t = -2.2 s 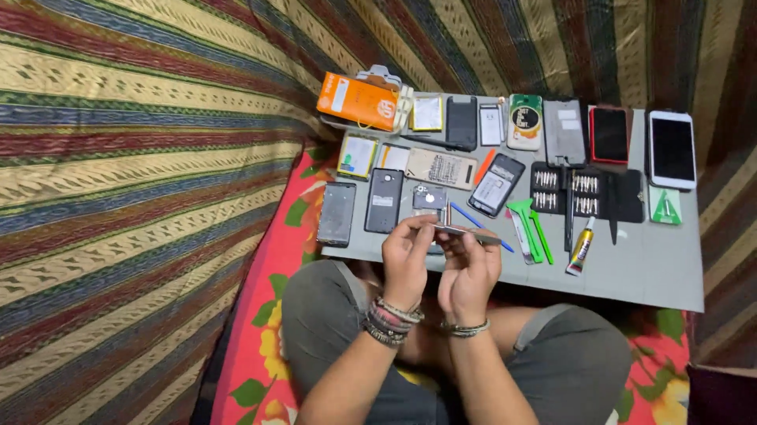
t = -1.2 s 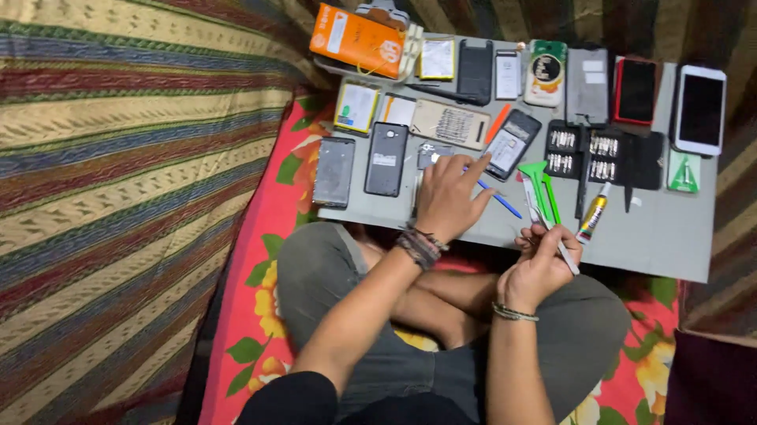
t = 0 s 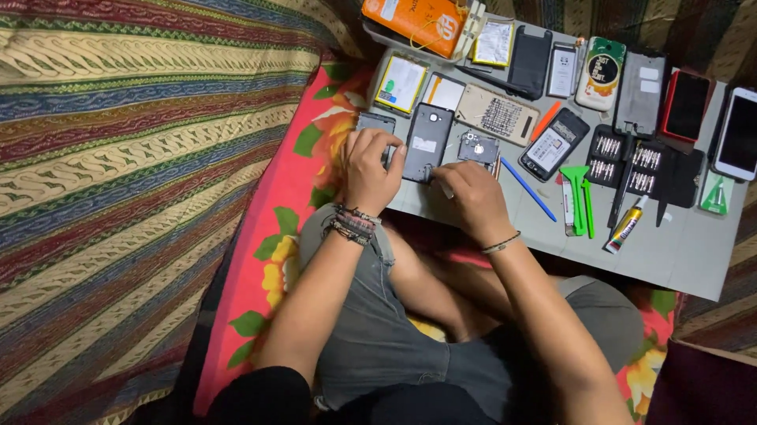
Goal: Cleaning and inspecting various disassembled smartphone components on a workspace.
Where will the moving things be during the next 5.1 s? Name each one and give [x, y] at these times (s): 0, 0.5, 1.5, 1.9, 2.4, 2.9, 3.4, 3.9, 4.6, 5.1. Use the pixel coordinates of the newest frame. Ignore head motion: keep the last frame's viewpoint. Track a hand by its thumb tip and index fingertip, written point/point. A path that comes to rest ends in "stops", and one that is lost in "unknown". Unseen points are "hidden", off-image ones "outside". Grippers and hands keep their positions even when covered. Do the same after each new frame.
metal tweezers: [445, 187] [443, 173] [436, 174] [466, 174] [447, 198] [447, 197] [445, 195] stops
right hand: [443, 180]/[434, 171] [453, 172]/[441, 166] [441, 168]/[443, 171] [455, 176]/[449, 165] [433, 191]/[439, 187] [438, 187]/[442, 187] [438, 186]/[440, 186] stops

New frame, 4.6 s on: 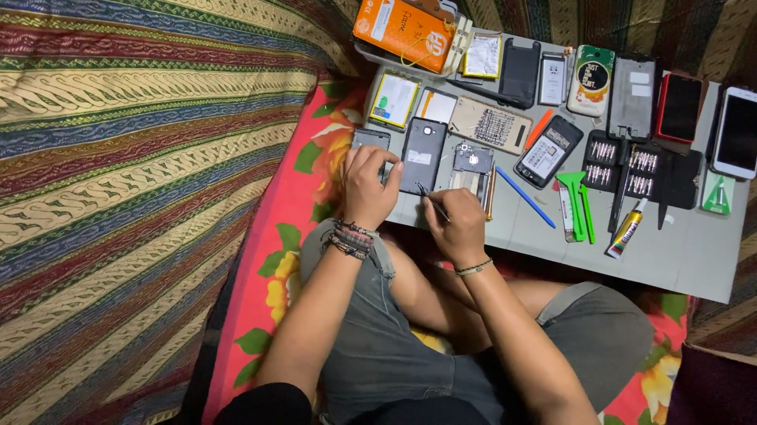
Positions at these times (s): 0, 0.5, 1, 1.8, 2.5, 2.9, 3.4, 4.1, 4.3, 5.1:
metal tweezers: [436, 207] [436, 207] [485, 203] [500, 207] [531, 206] [522, 201] [516, 210] [506, 207] stops
left hand: [401, 163]/[397, 166] [401, 164]/[397, 167] [426, 188]/[427, 175] [448, 204]/[451, 203] [449, 208]/[449, 194] [467, 234]/[468, 203] [476, 246]/[490, 202] [481, 244]/[482, 198] stops
right hand: [428, 197]/[431, 198] [428, 197]/[429, 198] [467, 198]/[471, 196] [478, 206]/[483, 205] [517, 198]/[519, 202] [509, 191]/[509, 191] [505, 202]/[510, 200] [491, 198]/[498, 197] stops

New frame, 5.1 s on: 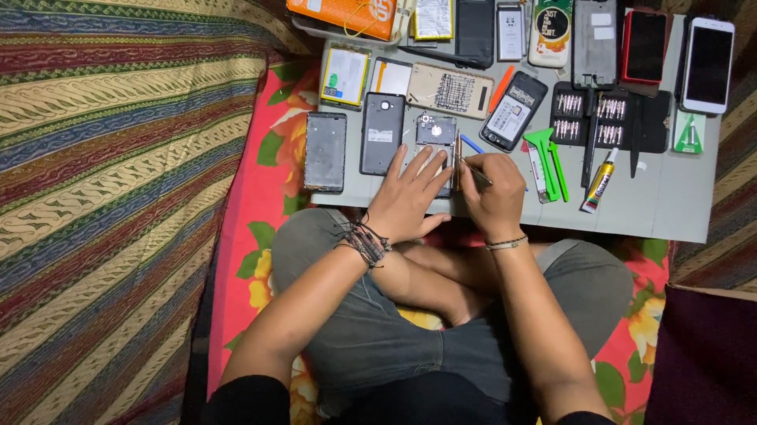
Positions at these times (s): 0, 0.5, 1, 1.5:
metal tweezers: [477, 174] [470, 174] [468, 158] [475, 147]

